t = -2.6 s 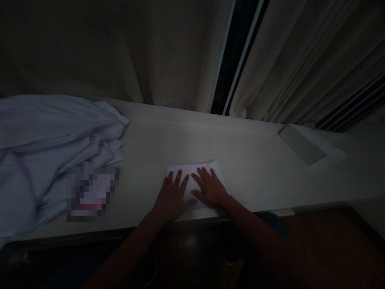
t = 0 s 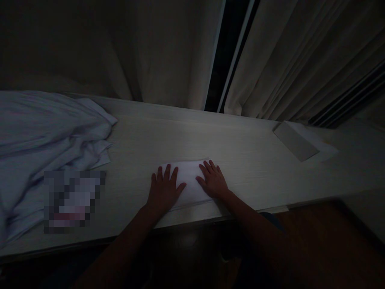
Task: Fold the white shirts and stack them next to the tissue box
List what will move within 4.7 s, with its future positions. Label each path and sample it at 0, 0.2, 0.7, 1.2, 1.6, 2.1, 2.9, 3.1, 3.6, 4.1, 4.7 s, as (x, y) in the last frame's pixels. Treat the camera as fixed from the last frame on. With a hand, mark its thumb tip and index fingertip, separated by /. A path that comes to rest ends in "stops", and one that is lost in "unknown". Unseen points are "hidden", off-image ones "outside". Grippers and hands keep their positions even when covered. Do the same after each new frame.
left hand: (184, 184)/(177, 168) (184, 184)/(176, 168) (184, 185)/(176, 169) (184, 185)/(176, 170) (185, 182)/(175, 167) (185, 172)/(175, 158) (195, 185)/(189, 170) (195, 186)/(188, 170) (193, 188)/(186, 170) (192, 189)/(185, 171) (188, 188)/(184, 170)

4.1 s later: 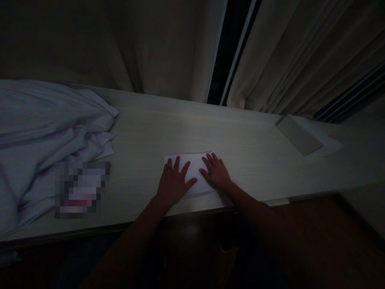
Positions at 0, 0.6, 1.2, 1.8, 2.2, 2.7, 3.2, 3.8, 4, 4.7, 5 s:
folded white shirt: (191, 175) (190, 173) (190, 174) (190, 173) (190, 173) (190, 173) (191, 173) (190, 176) (192, 182) (196, 195) (198, 199)
left hand: (195, 180)/(188, 162) (191, 179)/(187, 162) (181, 198)/(186, 174) (185, 194)/(187, 173) (181, 205)/(187, 174) (185, 194)/(187, 174) (189, 174)/(180, 158) (189, 180)/(178, 162) (190, 187)/(178, 167) (158, 223)/(178, 206) (161, 224)/(178, 211)

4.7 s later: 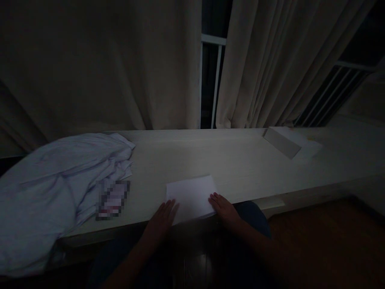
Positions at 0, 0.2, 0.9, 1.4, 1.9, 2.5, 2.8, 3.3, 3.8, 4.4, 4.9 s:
folded white shirt: (192, 198) (194, 201) (197, 186) (197, 184) (200, 182) stops
left hand: (164, 222)/(179, 207) (167, 222)/(179, 212) (176, 174)/(175, 176) (176, 172)/(171, 169) (191, 191)/(188, 180) (191, 193)/(188, 181) (190, 193)/(188, 181) (198, 188)/(193, 177) (221, 176)/(220, 168) stops
right hand: (218, 209)/(209, 201) (222, 216)/(212, 205) (216, 165)/(218, 162) (214, 165)/(216, 163) (222, 196)/(222, 186) (224, 192)/(222, 189) (222, 192)/(224, 184) (224, 192)/(226, 184) (229, 191)/(228, 185) (218, 195)/(218, 194) (210, 200)/(210, 198)

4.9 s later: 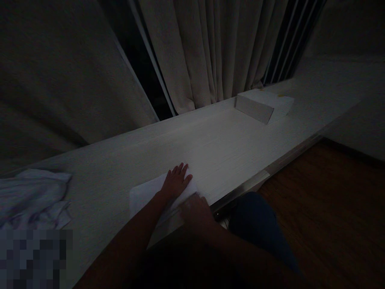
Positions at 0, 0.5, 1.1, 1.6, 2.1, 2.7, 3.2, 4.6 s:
folded white shirt: (162, 197) (164, 195) (167, 209) (167, 210) (161, 220) (164, 213) (161, 215) (158, 214)
left hand: (191, 177)/(188, 166) (153, 217)/(147, 201) (155, 254)/(143, 230) (142, 258)/(156, 232) (119, 227)/(123, 220) (136, 204)/(135, 206) (143, 238)/(145, 218) (141, 239)/(135, 222)
right hand: (183, 214)/(182, 211) (187, 204)/(183, 190) (191, 229)/(190, 207) (200, 222)/(189, 206) (191, 186)/(195, 172) (186, 175)/(190, 172) (189, 210)/(186, 194) (174, 210)/(177, 188)

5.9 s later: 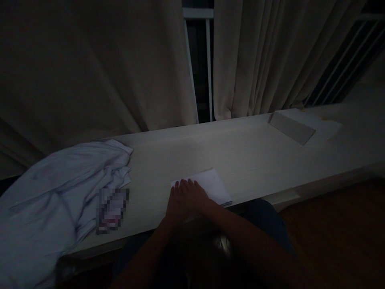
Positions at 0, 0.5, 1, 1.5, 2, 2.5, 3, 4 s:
folded white shirt: (199, 191) (199, 195) (196, 195) (212, 183) (263, 152) (265, 147) stops
left hand: (193, 201)/(190, 184) (197, 198)/(190, 183) (191, 200)/(182, 185) (178, 195)/(174, 185) (184, 197)/(180, 189) stops

